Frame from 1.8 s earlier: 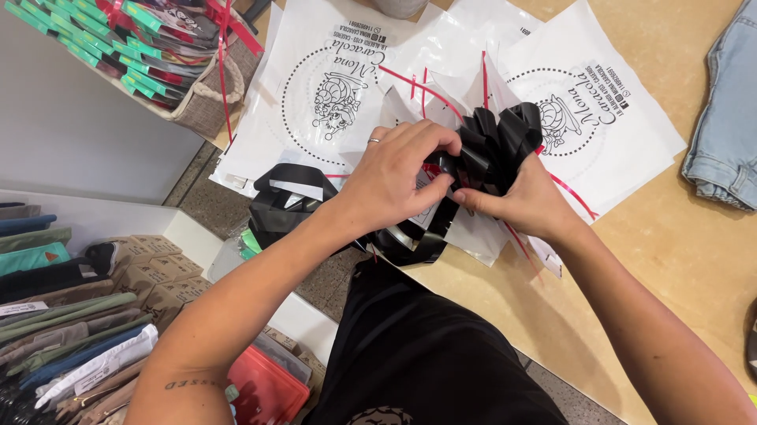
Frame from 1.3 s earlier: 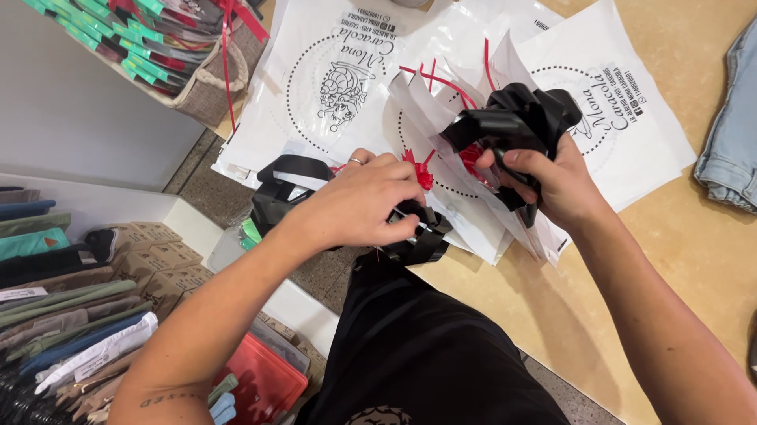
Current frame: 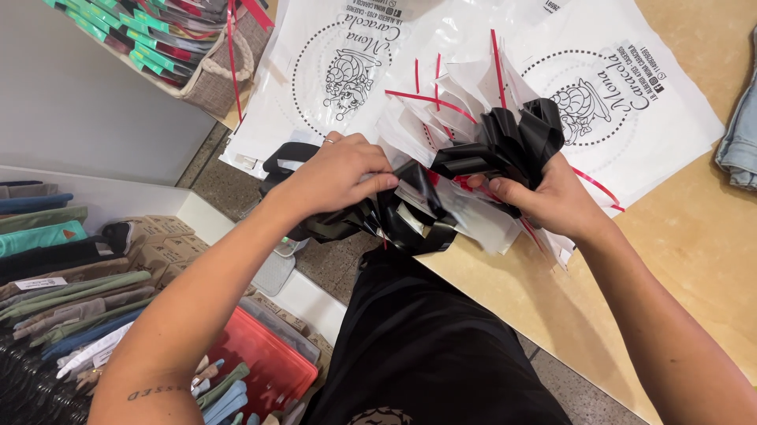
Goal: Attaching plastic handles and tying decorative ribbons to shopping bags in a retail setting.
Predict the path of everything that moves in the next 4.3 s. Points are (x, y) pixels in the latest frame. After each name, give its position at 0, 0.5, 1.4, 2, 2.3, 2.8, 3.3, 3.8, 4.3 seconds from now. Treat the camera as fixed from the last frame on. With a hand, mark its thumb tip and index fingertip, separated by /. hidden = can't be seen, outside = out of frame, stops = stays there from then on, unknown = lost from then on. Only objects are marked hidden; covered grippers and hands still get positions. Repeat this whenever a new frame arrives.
left hand: (395, 182)/(384, 183) (399, 196)/(399, 182) (414, 174)/(412, 173) (393, 187)/(395, 167) (401, 190)/(390, 195) (414, 188)/(405, 184) (414, 181)/(409, 177) (421, 180)/(418, 197) (436, 209)/(428, 198)
right hand: (477, 183)/(477, 171) (482, 178)/(479, 171) (439, 226)/(466, 171) (479, 198)/(487, 160) (478, 192)/(483, 158) (478, 189)/(484, 166) (481, 193)/(485, 169) (474, 194)/(480, 171) (492, 167)/(480, 156)

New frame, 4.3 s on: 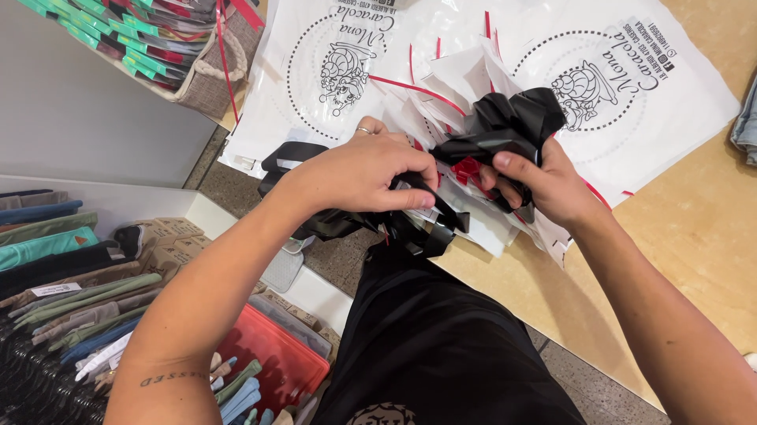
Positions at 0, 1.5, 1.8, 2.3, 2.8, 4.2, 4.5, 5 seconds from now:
bunch of white bags with black handles and red bows: (485, 136) (477, 139) (459, 141) (453, 150) (500, 132) (644, 67) (527, 110) (485, 114)
single white bag with red bow: hidden hidden hidden hidden (424, 193) (485, 110) (444, 117) hidden
left hand: (434, 203)/(426, 192) (397, 239)/(399, 257) (407, 250)/(399, 260) (416, 230)/(416, 233) (410, 228)/(393, 247) (480, 149)/(488, 127) (457, 148)/(489, 128) (464, 168)/(425, 181)
right hand: (491, 157)/(479, 146) (485, 171)/(476, 162) (454, 199)/(453, 192) (460, 205)/(464, 174) (522, 167)/(513, 138) outside/(708, 25) (506, 175)/(506, 75) (478, 164)/(479, 114)

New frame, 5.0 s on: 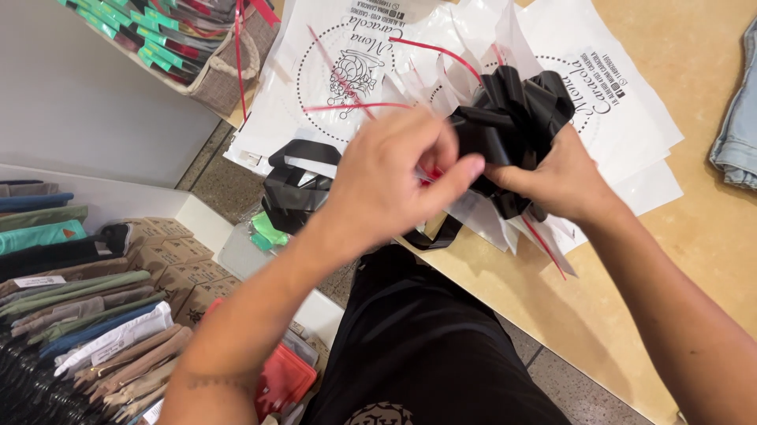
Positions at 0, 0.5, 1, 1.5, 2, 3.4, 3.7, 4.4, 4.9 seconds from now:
bunch of white bags with black handles and red bows: (491, 118) (486, 126) (461, 142) (548, 111) (443, 167) (466, 165) (553, 124) (517, 142) (502, 146)
left hand: (475, 162)/(437, 173) (433, 174)/(427, 155) (437, 181)/(441, 173) (417, 236)/(389, 264) (410, 232)/(388, 253) (427, 234)/(436, 244) (433, 233)/(449, 230) (497, 204)/(502, 190) (506, 210)/(503, 174)
right hand: (483, 165)/(485, 119) (454, 190)/(480, 136) (440, 211)/(451, 142) (581, 115)/(565, 81) (465, 219)/(440, 214) (476, 200)/(470, 208) (601, 156)/(589, 142) (447, 236)/(471, 171) (438, 250)/(489, 188)

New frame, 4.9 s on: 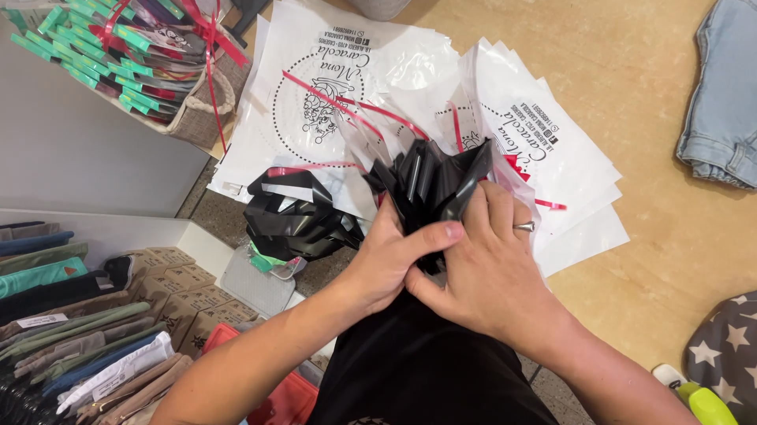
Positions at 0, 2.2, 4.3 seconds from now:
bunch of white bags with black handles and red bows: (455, 165) outside outside
left hand: (458, 227)/(458, 191) outside unknown
right hand: (406, 267)/(450, 204) (629, 186)/(579, 90) (677, 145)/(648, 105)

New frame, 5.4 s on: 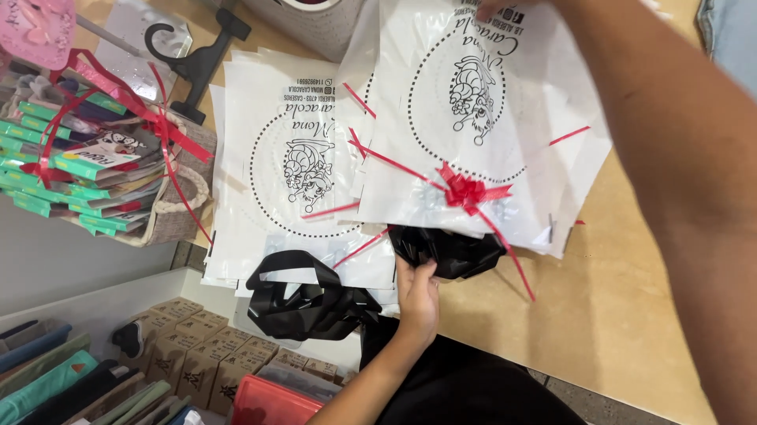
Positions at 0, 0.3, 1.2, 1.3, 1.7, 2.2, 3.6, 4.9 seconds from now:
bunch of white bags with black handles and red bows: (473, 130) (479, 130) (503, 131) stops
left hand: (433, 262)/(412, 231) (418, 292)/(383, 255) (497, 198)/(509, 179) (497, 196)/(506, 179) (495, 181)/(500, 173) (493, 187)/(500, 173) (471, 168)/(494, 161) (653, 346)/(646, 336)

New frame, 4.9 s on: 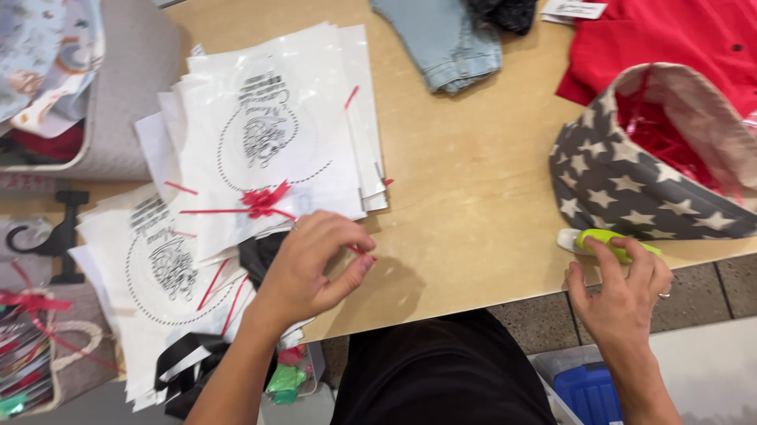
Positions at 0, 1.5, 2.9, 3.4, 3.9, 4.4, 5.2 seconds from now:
single white bag with black handles, no bow: (172, 272) (172, 272) (172, 272) (173, 285) (186, 338) (324, 296) (410, 218)
lime green stapler: (607, 244) (593, 231) stops
left hand: (370, 257)/(370, 251) (326, 311)/(328, 297) (248, 351)/(237, 327) (202, 378)/(202, 357) (209, 409)/(191, 394) (271, 384)/(265, 380) (433, 240)/(428, 229)
right hand: (576, 261)/(586, 242) (405, 310)/(393, 294) (270, 276)/(276, 236) (252, 290)/(258, 242) (294, 362)/(275, 312) (449, 308)/(425, 300) (422, 344)/(418, 307)

